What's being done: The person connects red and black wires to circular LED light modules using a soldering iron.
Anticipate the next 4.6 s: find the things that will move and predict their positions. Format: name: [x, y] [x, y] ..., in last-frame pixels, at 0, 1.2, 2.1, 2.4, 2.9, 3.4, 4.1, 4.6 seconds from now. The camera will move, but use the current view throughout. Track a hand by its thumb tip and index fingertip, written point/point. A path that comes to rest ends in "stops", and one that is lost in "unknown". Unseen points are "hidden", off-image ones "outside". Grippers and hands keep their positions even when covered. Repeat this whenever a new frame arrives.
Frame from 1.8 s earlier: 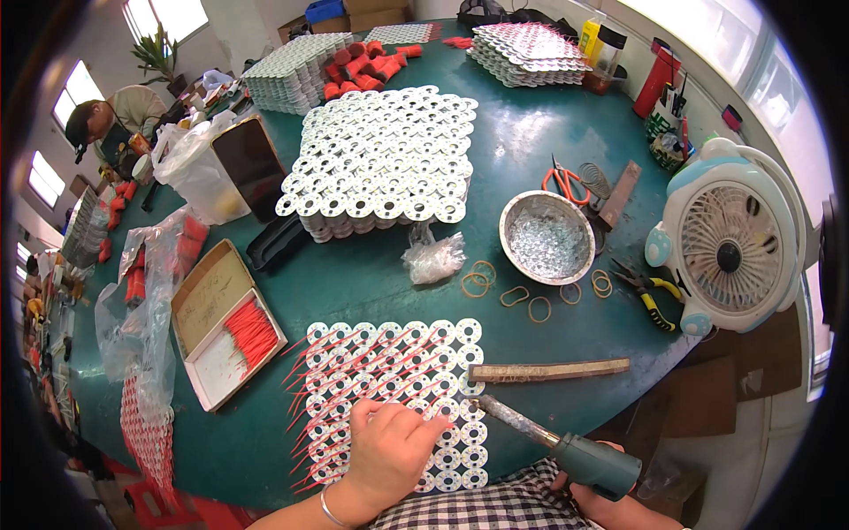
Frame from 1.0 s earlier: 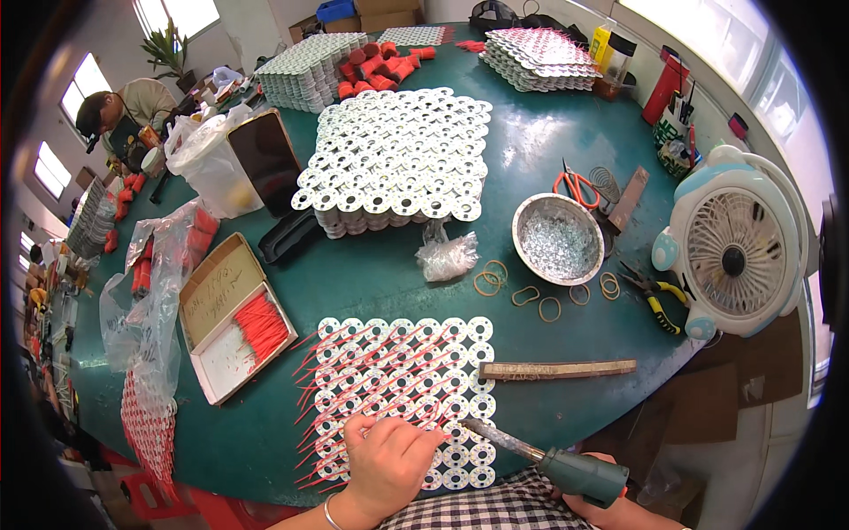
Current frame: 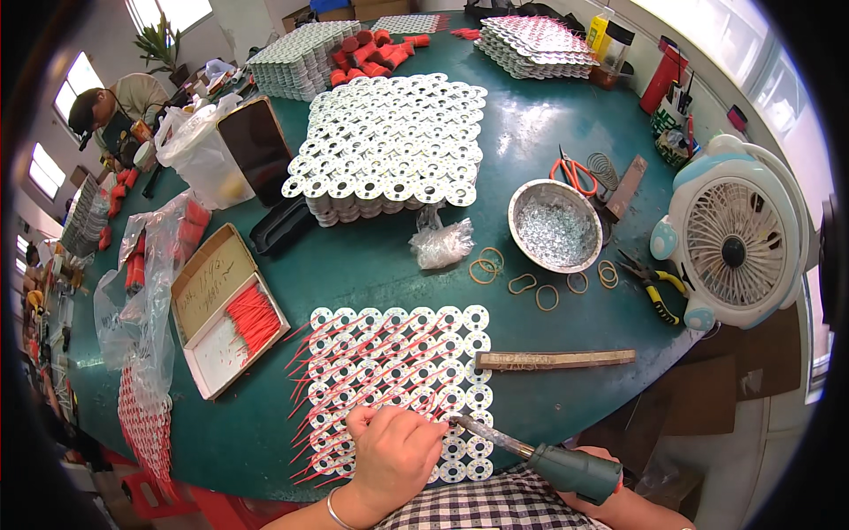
green soldering gun: [550, 464] [568, 465] [560, 465] [561, 464] [665, 335] [567, 472] [553, 478] [570, 482]
small bunch of red wires: [438, 419] [444, 425] [445, 426] [446, 426] [396, 441] [437, 444] [436, 441] [442, 449]
left hand: [439, 439]/[442, 432] [444, 443]/[450, 438] [444, 443]/[452, 437] [445, 442]/[453, 437] [394, 460]/[406, 454] [432, 459]/[442, 453] [436, 455]/[442, 452] [443, 465]/[449, 460]
right hand: [553, 482]/[550, 471] [567, 483]/[563, 474] [560, 491]/[557, 476] [557, 491]/[555, 474] [648, 374]/[652, 345] [564, 494]/[562, 481] [559, 498]/[557, 485] [570, 500]/[567, 492]

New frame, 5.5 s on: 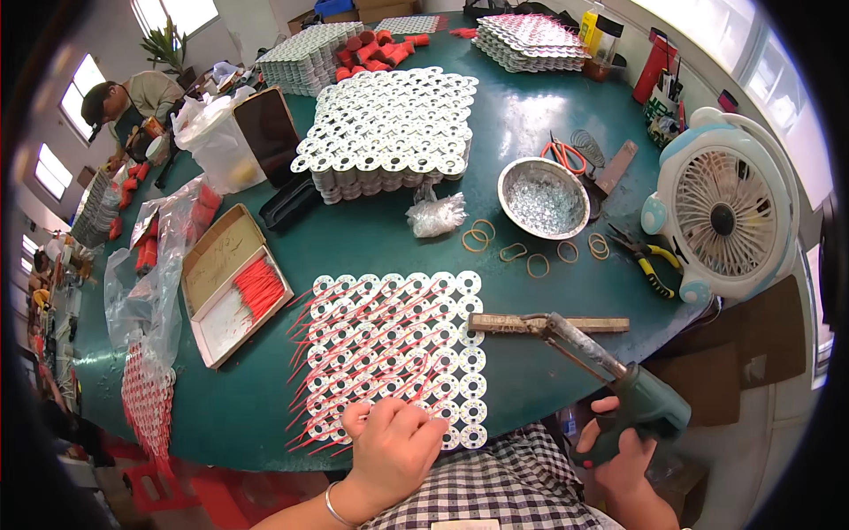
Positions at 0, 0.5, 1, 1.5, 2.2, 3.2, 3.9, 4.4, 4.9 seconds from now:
green soldering gun: [634, 388] [638, 417] [624, 429] [569, 457] [554, 462] [609, 321] stops
small bunch of red wires: [436, 417] [419, 359] [407, 349] [432, 432] [433, 431] hidden hidden hidden [256, 308]
left hand: [439, 433]/[442, 428] [423, 363]/[409, 366] [406, 353]/[398, 362] [427, 440]/[425, 438] [434, 443]/[433, 443] [267, 280]/[268, 265] [270, 282]/[269, 277] [263, 269]/[264, 269] [255, 314]/[260, 301]
right hand: [624, 437]/[604, 401] [630, 452]/[628, 411] [616, 464]/[614, 428] [568, 485]/[564, 460] [556, 486]/[556, 475] [611, 357]/[600, 325] unknown

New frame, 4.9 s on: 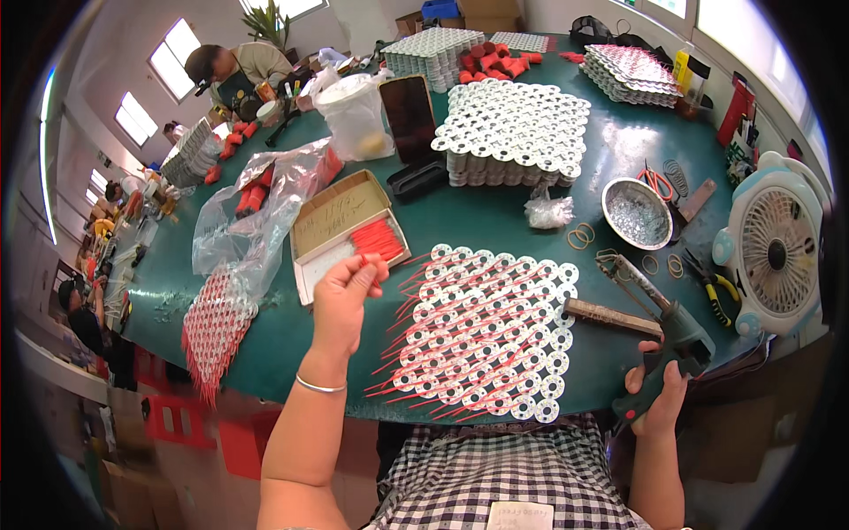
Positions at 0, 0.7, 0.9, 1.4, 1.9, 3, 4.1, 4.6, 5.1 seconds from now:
green soldering gun: [677, 326] [571, 406] [641, 403] [625, 466] [616, 476] [654, 438] [628, 420] [624, 413] [635, 432]
small bunch of red wires: [371, 261] [477, 399] [511, 439] [512, 424] [513, 429] [517, 423] [550, 349] [546, 352] [554, 353]
left hand: [370, 265]/[376, 256] [550, 467]/[570, 453] [498, 440]/[515, 428] [491, 431]/[499, 424] [500, 438]/[506, 432] [503, 433]/[510, 425] [537, 359]/[544, 353] [532, 365]/[545, 353] [544, 362]/[547, 359]
right hand: [676, 358]/[665, 332] [558, 447]/[578, 405] [619, 444]/[630, 402] [609, 498]/[632, 457] [610, 496]/[614, 481] [655, 465]/[630, 451] [617, 440]/[630, 411] [618, 435]/[631, 405] [621, 449]/[635, 422]

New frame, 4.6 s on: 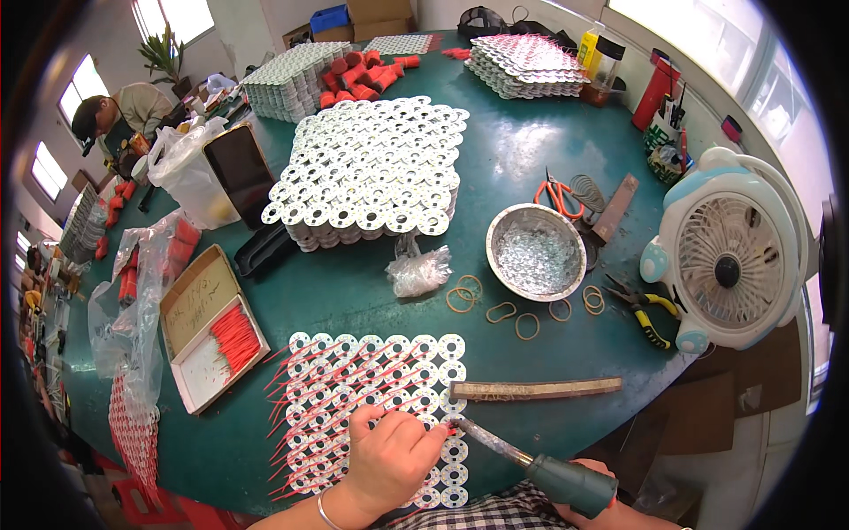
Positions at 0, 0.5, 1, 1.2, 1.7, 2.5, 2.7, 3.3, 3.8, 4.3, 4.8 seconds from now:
green soldering gun: [549, 476] [570, 479] [555, 482] [567, 475] [567, 482] [572, 481] [575, 487] [561, 492] [571, 490] [556, 498] [585, 488]
small bunch of red wires: [444, 429] [452, 434] [454, 434] [450, 433] [448, 452] [448, 450] [457, 459] [455, 456] [449, 470] stops
left hand: [432, 445]/[442, 434] [443, 444]/[445, 443] [444, 445]/[449, 442] [442, 446]/[447, 441] [437, 464]/[444, 458] [439, 464]/[447, 458] [439, 472]/[450, 467] [446, 468]/[453, 464] [441, 482]/[445, 477] unknown
right hand: [547, 497]/[556, 468] [557, 498]/[568, 470] [552, 504]/[563, 475] [553, 501]/[563, 469] [557, 500]/[565, 477] [560, 498]/[565, 476] [566, 503]/[568, 481] [561, 510]/[564, 487] [561, 513]/[570, 486] [560, 515]/[557, 507] [580, 511]/[582, 492]

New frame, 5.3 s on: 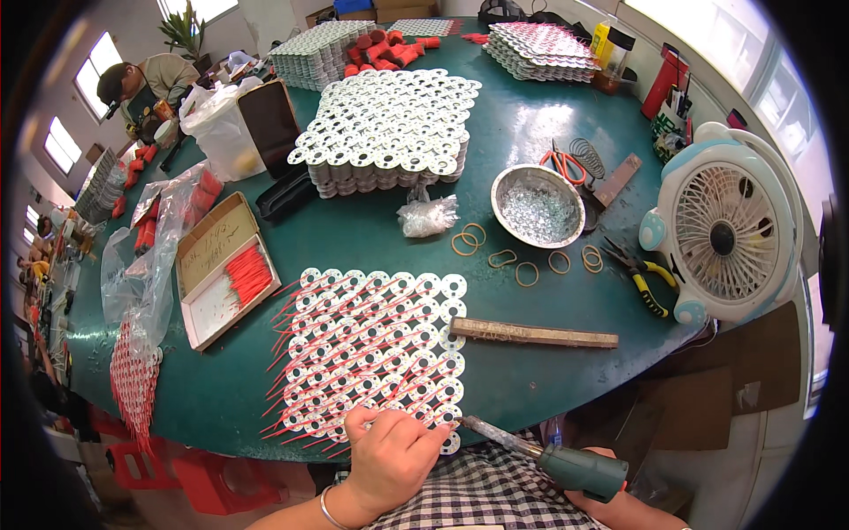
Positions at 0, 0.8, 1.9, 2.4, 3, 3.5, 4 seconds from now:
green soldering gun: [560, 464] [570, 464] [580, 467] [560, 477] [649, 416] [658, 388] [634, 369]
long flat brown bar: [535, 335] [535, 335] [535, 335] [535, 335] [535, 335] [548, 338] [543, 357]
small bunch of red wires: [448, 425] [446, 428] [438, 441] [447, 447] [441, 448] [470, 346] [475, 394]
left hand: [438, 440]/[444, 434] [437, 442]/[445, 434] [432, 457]/[438, 449] [436, 461]/[442, 456] [433, 463]/[439, 457] [460, 347]/[467, 337] [464, 405]/[471, 396]
right hand: [559, 485]/[559, 471] [564, 488]/[560, 475] [572, 485]/[567, 480] [559, 497]/[560, 483] [640, 453]/[613, 428] [659, 415]/[640, 391] [650, 396]/[613, 377]

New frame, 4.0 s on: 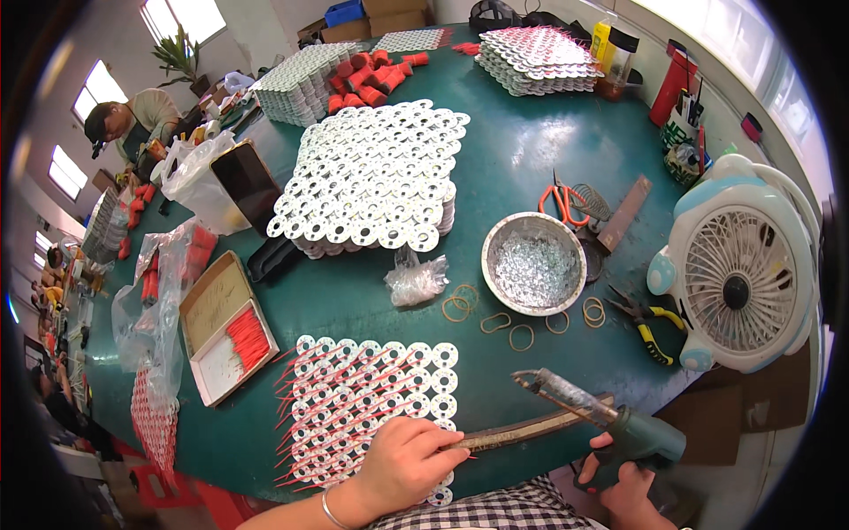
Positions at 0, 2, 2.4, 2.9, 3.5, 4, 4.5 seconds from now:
green soldering gun: [627, 432] hidden [794, 337] [648, 349] [627, 362] [616, 381] [508, 405]
long flat brown bar: [533, 427] [512, 441] stops
small bunch of red wires: [468, 454] [269, 338] hidden hidden hidden [273, 377] [475, 433]
left hand: [457, 464]/[464, 458] [279, 353]/[276, 341] [273, 330]/[272, 326] [269, 333]/[269, 326] [256, 334]/[258, 323] [287, 394]/[288, 379] [463, 444]/[480, 430]

